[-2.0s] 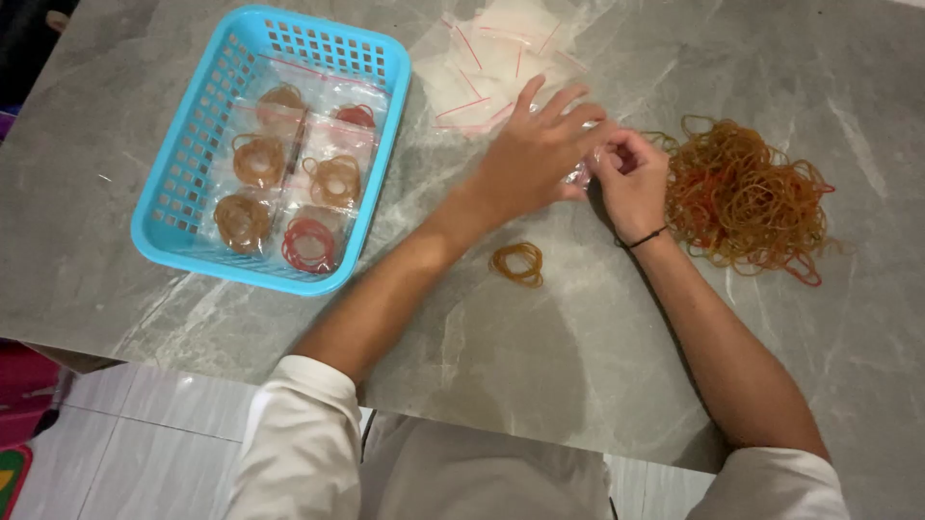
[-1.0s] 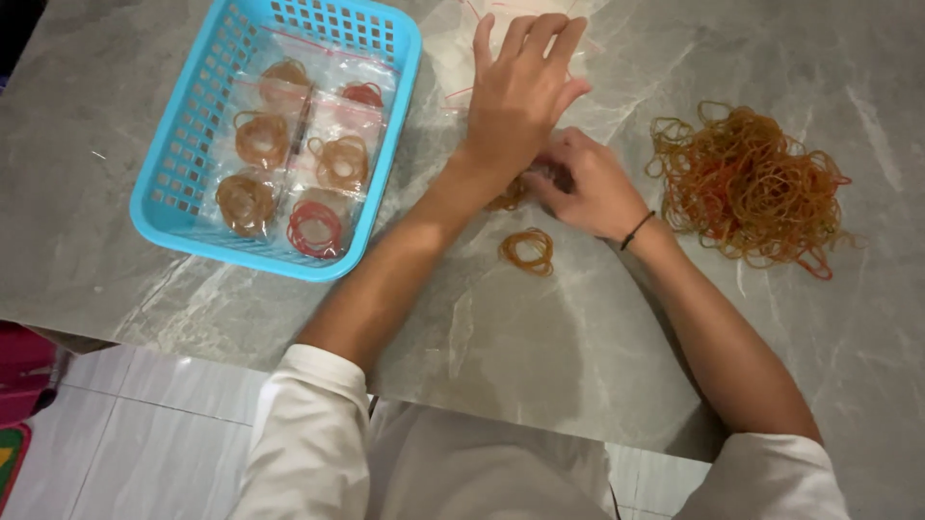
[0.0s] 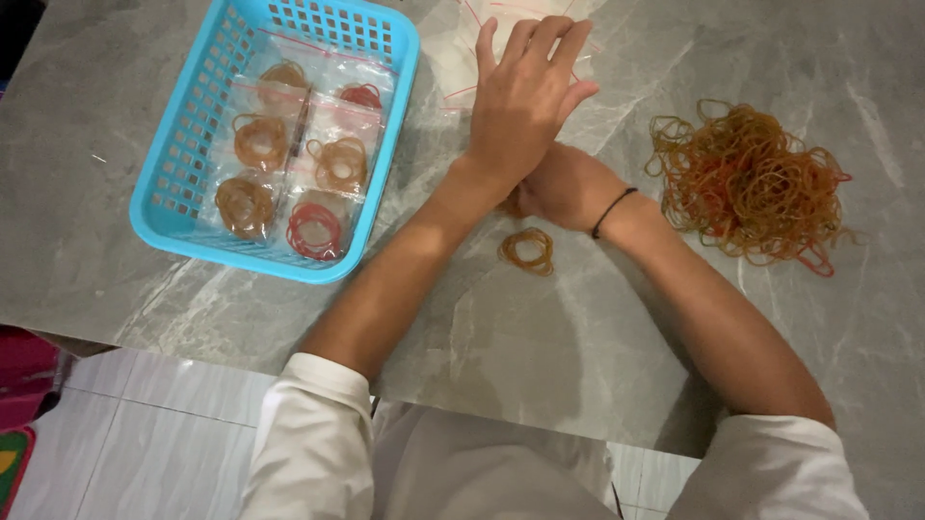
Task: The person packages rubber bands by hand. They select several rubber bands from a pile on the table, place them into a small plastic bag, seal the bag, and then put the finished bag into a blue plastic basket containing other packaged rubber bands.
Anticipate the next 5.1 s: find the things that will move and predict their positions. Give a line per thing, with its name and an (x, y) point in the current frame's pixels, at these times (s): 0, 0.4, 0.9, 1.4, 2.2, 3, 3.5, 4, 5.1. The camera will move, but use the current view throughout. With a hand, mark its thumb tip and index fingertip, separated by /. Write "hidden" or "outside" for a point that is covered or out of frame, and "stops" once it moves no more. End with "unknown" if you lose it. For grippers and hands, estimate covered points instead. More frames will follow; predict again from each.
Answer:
small bunch of amber rubber bands: (512, 204) (594, 164) (603, 160) stops
single amber rubber band: hidden hidden hidden hidden (560, 192) (552, 193) (545, 176) (535, 159) hidden
left hand: (592, 94)/(586, 25) (580, 128)/(597, 94) (540, 195)/(548, 144) (532, 207)/(531, 145) (530, 190)/(530, 138) (532, 199)/(535, 148) (535, 205)/(533, 152) (533, 198)/(532, 149) (532, 187)/(531, 140)
right hand: (523, 190)/(524, 186) (612, 155)/(620, 165) (622, 152)/(625, 150) (623, 153)/(620, 148) (578, 182)/(579, 176) (575, 208)/(587, 197) (564, 183)/(581, 177) (542, 172)/(539, 169) (540, 197)/(529, 173)

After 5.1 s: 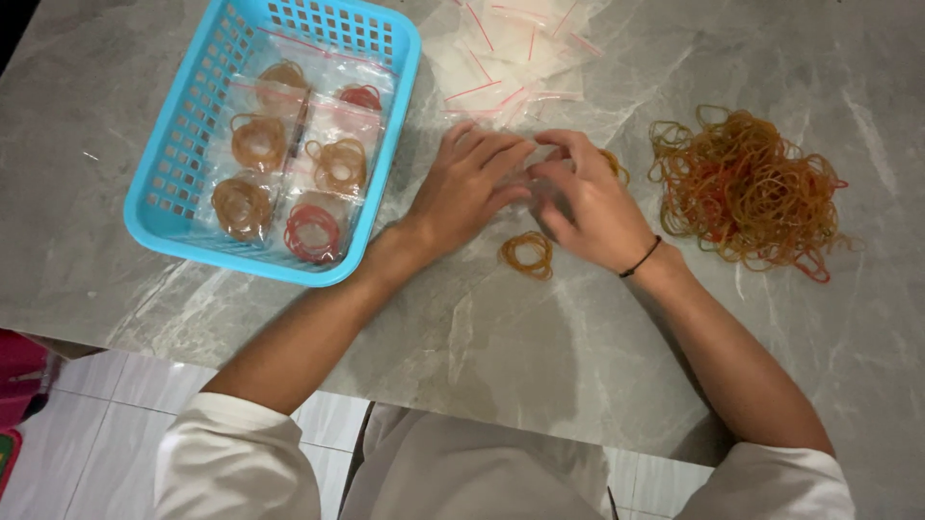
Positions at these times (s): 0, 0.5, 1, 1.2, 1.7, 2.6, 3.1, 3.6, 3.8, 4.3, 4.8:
single amber rubber band: hidden hidden hidden hidden hidden hidden hidden hidden (595, 141) (565, 158) (538, 167)
right hand: (541, 203)/(530, 179) (551, 199)/(525, 173) (631, 178)/(631, 167) (619, 162)/(622, 154) (645, 139)/(648, 136) (647, 151)/(648, 144) (621, 154)/(626, 152) (640, 137)/(643, 136) (637, 134)/(641, 136) (582, 157)/(582, 152) (549, 170)/(547, 164)

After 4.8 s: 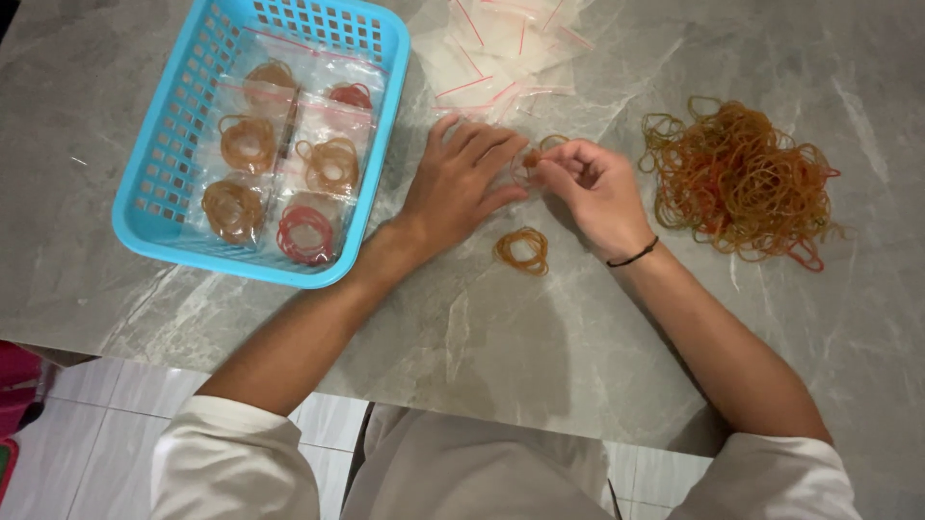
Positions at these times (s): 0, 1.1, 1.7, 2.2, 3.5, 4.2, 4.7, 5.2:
single amber rubber band: (555, 144) (555, 144) (559, 151) (539, 170) (533, 162) hidden hidden hidden
left hand: (530, 196)/(525, 141) (528, 180)/(526, 135) (524, 176)/(517, 129) (519, 175)/(518, 129) (522, 187)/(523, 133) (526, 191)/(526, 137) (526, 186)/(528, 134) (523, 183)/(523, 130)
right hand: (541, 164)/(540, 158) (537, 194)/(515, 158) (573, 177)/(572, 164) (557, 188)/(559, 169) (555, 177)/(565, 173) (527, 167)/(527, 163) (562, 184)/(515, 157) (630, 169)/(626, 159)

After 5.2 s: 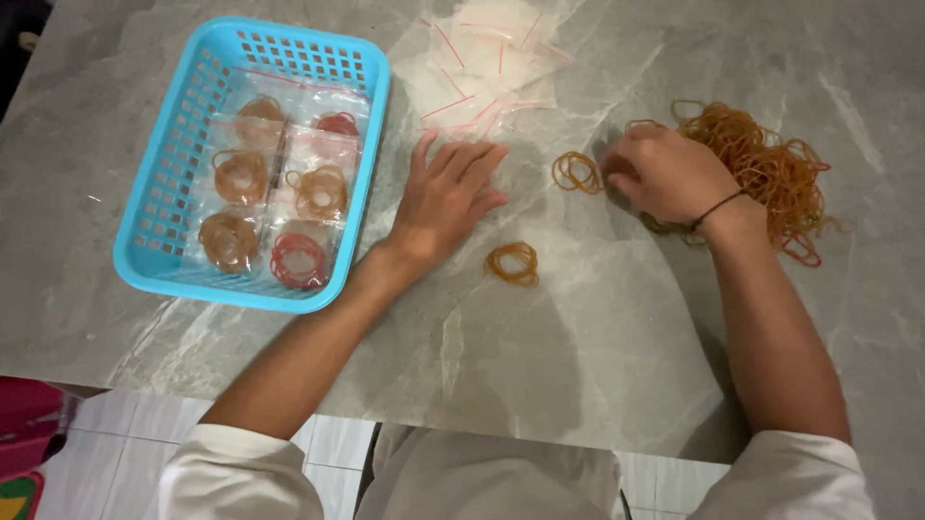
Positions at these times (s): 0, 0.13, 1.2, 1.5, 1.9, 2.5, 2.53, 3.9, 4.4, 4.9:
single amber rubber band: hidden hidden (534, 193) (531, 192) (525, 191) (519, 179) (520, 179) hidden hidden hidden
left hand: (508, 197)/(504, 146) (508, 196)/(505, 147) (506, 197)/(502, 150) (508, 200)/(505, 149) (509, 200)/(507, 152) (508, 207)/(509, 155) (508, 207)/(508, 155) (516, 210)/(514, 160) (510, 207)/(509, 157) (514, 214)/(514, 164)
right hand: (613, 177)/(609, 167) (609, 175)/(617, 166) (561, 198)/(565, 185) (552, 208)/(557, 193) (548, 203)/(559, 194) (550, 195)/(555, 186) (547, 196)/(552, 187) (519, 189)/(522, 179) (520, 181)/(513, 177) (524, 201)/(510, 200)

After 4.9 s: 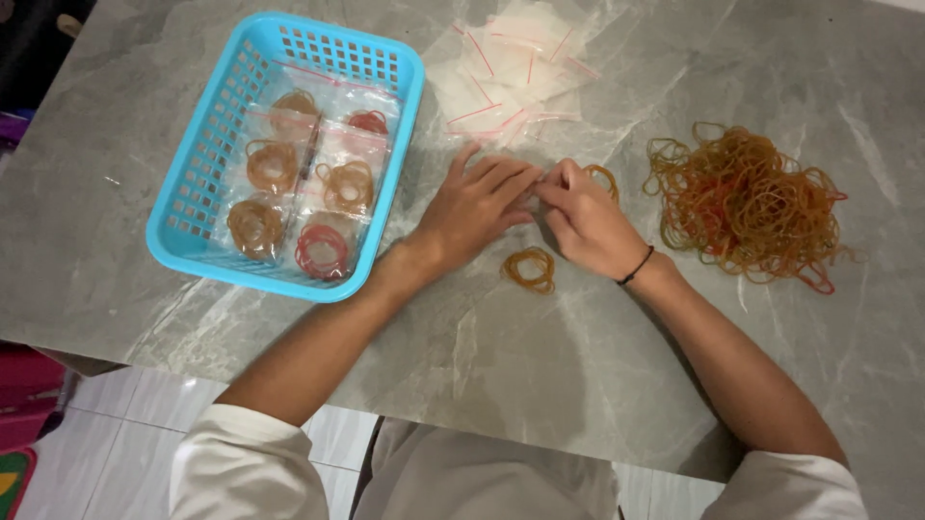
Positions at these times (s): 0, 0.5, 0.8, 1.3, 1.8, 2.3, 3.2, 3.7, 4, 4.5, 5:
single amber rubber band: hidden hidden hidden hidden hidden hidden (605, 172) (602, 179) (573, 168) (562, 171) (545, 183)
left hand: (536, 221)/(539, 172) (536, 214)/(535, 167) (537, 212)/(537, 167) (532, 207)/(533, 159) stops
right hand: (547, 209)/(533, 207) (544, 220)/(526, 208) (561, 206)/(535, 187) (626, 171)/(615, 163) (611, 196)/(628, 193) (611, 201)/(615, 191) (623, 163)/(624, 161) (616, 163)/(616, 161) (595, 162)/(593, 159) (581, 171)/(574, 168) (564, 199)/(569, 187)

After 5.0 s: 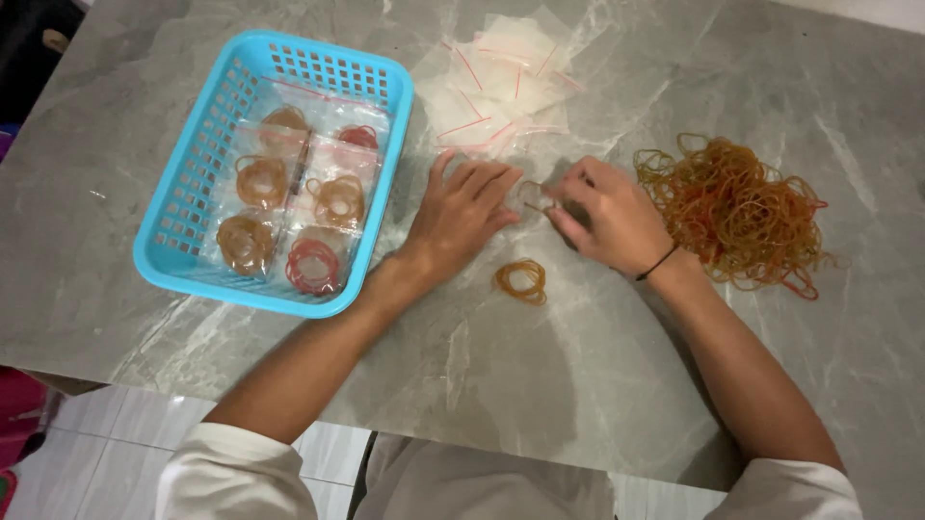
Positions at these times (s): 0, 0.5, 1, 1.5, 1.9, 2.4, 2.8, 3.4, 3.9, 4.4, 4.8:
right hand: (553, 210)/(558, 199) (551, 201)/(558, 198) (549, 202)/(557, 201) (528, 201)/(530, 198) (543, 195)/(533, 181) (540, 211)/(541, 201) (521, 202)/(521, 193) (523, 205)/(517, 201) (543, 196)/(513, 187) (545, 206)/(515, 189) (537, 222)/(503, 206)

